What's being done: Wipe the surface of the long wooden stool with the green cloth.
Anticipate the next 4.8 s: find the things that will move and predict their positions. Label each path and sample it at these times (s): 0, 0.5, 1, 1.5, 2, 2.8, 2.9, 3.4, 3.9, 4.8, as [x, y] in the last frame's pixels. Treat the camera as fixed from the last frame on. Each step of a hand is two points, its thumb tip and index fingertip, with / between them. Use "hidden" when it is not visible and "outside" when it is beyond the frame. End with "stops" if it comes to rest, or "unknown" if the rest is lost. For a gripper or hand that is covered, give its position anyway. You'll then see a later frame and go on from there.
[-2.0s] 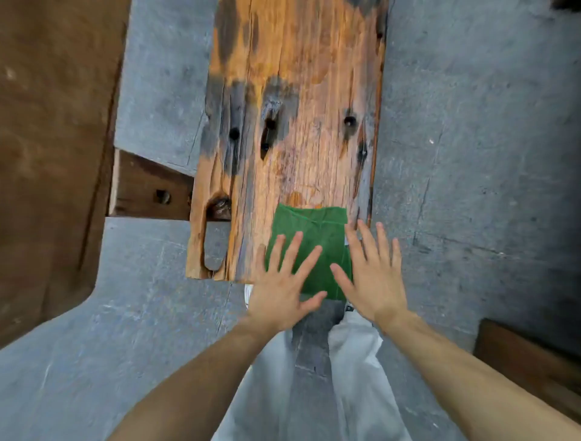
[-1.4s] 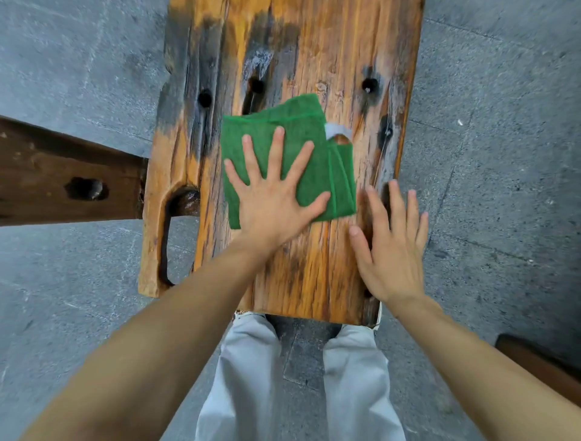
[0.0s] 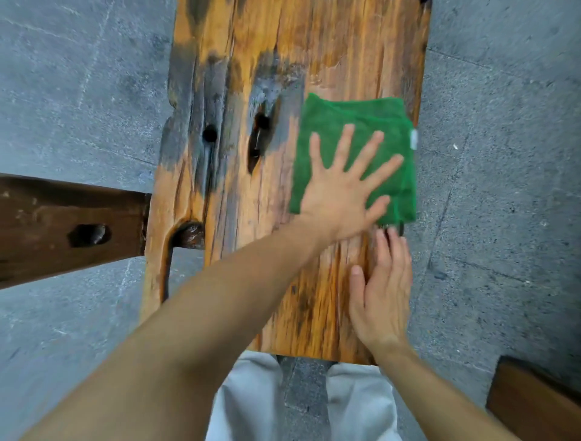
green cloth: [356, 159] [202, 130] [253, 122] [358, 144] [374, 99] [247, 252] [271, 285] [333, 80] [229, 111] outside
left hand: [384, 194]/[391, 154] [234, 123]/[210, 89] [257, 132]/[265, 107] [350, 161]/[353, 121] [392, 124]/[393, 82] [275, 265]/[253, 228] [309, 311]/[300, 262] [367, 103]/[357, 62] [257, 103]/[237, 65] outside
right hand: [363, 265]/[384, 233] [329, 231]/[343, 204] [329, 234]/[339, 209] [326, 236]/[335, 209] [325, 235]/[333, 207] [356, 220]/[374, 200] [377, 223]/[393, 197] [429, 184]/[449, 163] [366, 80]/[391, 50] [363, 87]/[388, 57]

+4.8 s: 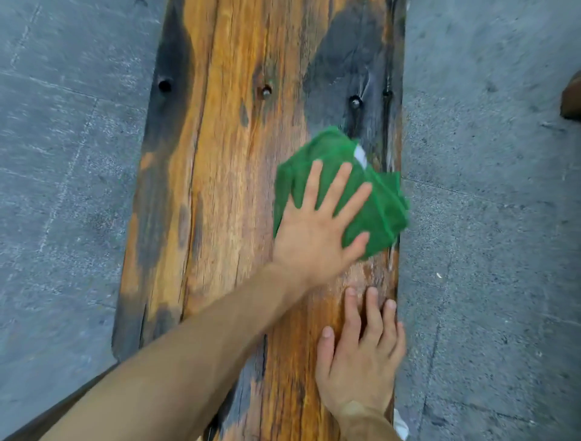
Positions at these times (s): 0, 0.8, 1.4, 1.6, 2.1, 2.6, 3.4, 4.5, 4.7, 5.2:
green cloth: [340, 194] [224, 178] [340, 349] [335, 152] [208, 303] [279, 132] [236, 26] [340, 204] [357, 304] [235, 139]
left hand: [359, 231]/[354, 185] [265, 189]/[248, 152] [388, 388]/[396, 341] [378, 174]/[369, 136] [239, 255]/[213, 231] [301, 170]/[309, 135] [279, 41]/[270, 12] [371, 259]/[382, 219] [381, 315]/[400, 274] [275, 152]/[248, 128]
right hand: [332, 327]/[356, 291] [321, 336]/[336, 317] [462, 254]/[470, 241] [405, 192]/[422, 171] [352, 161]/[372, 137] [355, 162]/[374, 136] [350, 164]/[370, 138] [462, 99]/[455, 97] [474, 80]/[468, 76] [362, 45]/[378, 19]

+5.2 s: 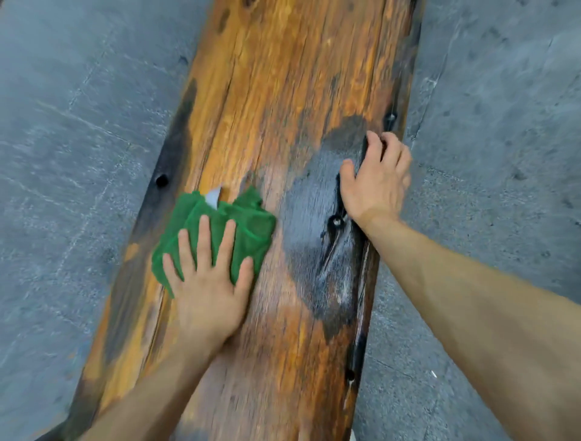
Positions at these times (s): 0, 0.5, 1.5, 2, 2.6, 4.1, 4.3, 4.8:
green cloth: [213, 244] [225, 151] [218, 63] [240, 90] [315, 136] [237, 137] [242, 28] outside
left hand: [248, 261]/[231, 228] [256, 155]/[244, 123] [250, 42]/[228, 25] [273, 98]/[254, 76] [352, 161]/[351, 126] [264, 111]/[232, 109] outside outside
right hand: [352, 164]/[373, 138] [351, 164]/[377, 140] [347, 171]/[373, 142] [348, 169]/[373, 149] [447, 67]/[441, 70] [369, 17]/outside stops

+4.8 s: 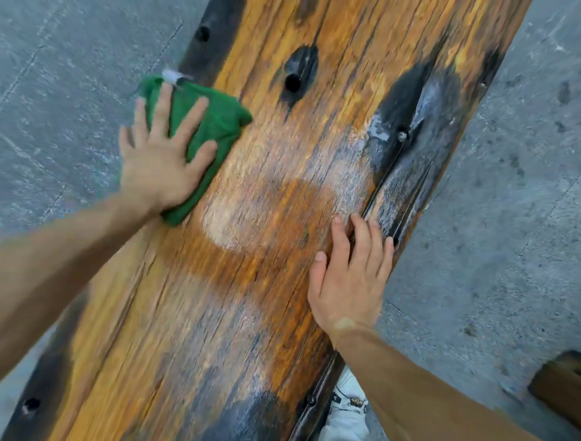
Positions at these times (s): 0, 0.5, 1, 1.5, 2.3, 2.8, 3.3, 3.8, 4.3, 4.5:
green cloth: [191, 141] [217, 112] [251, 126] [361, 168] [372, 219] [302, 333] outside outside outside outside
left hand: [210, 138]/[198, 94] [265, 114]/[264, 69] [280, 172]/[297, 131] [358, 227]/[383, 191] [384, 294]/[399, 247] [340, 340]/[354, 308] outside outside [396, 2]/outside outside
right hand: [327, 251]/[344, 220] [324, 253]/[342, 219] [323, 253]/[342, 221] [349, 257]/[342, 249] [500, 97]/[491, 90] [464, 46]/[463, 31] outside [470, 10]/outside [464, 13]/outside [460, 18]/outside

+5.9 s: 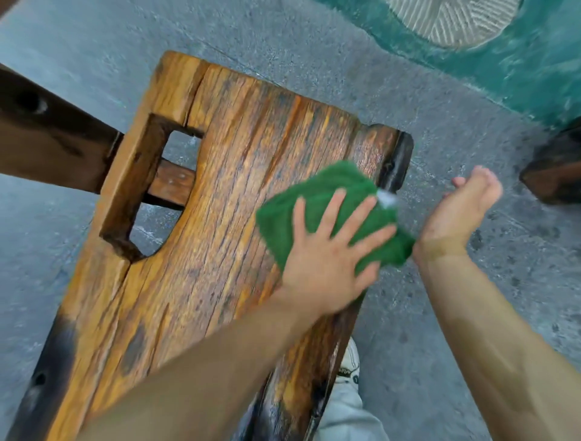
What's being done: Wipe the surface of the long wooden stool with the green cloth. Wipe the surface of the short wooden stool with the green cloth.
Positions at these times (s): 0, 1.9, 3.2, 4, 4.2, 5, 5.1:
green cloth: [333, 221] [226, 424] hidden hidden hidden outside outside
left hand: [379, 254]/[391, 214] outside/[268, 398] unknown
right hand: [467, 172]/[468, 165] [308, 207]/[311, 171] unknown

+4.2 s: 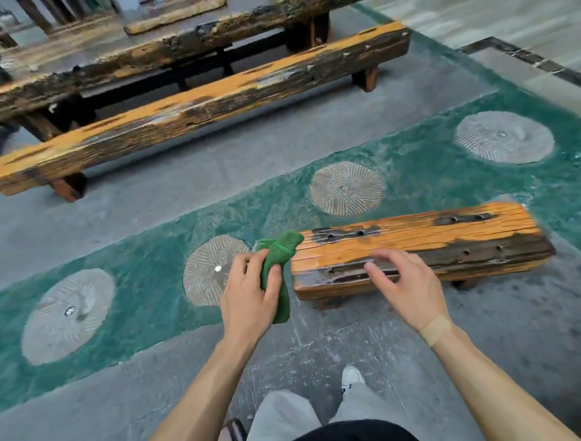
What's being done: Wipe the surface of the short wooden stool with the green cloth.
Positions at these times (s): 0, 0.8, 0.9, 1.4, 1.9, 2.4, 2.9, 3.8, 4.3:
green cloth: [276, 264] [296, 219] [306, 228] [319, 252] [324, 236] [312, 236] [307, 262] [383, 231] [386, 228]
left hand: [274, 261]/[270, 249] [295, 219]/[296, 217] [303, 226]/[304, 225] [326, 269]/[336, 259] [334, 240]/[342, 230] [327, 242]/[335, 234] [298, 267]/[309, 276] [392, 240]/[404, 234] [388, 233]/[400, 229]
right hand: [368, 263]/[370, 250] [310, 264]/[319, 265] [312, 270]/[322, 271] [344, 282]/[352, 282] [348, 286]/[355, 286] [356, 282]/[364, 284] [373, 283]/[383, 291] [359, 270]/[371, 278] [360, 271]/[372, 280]

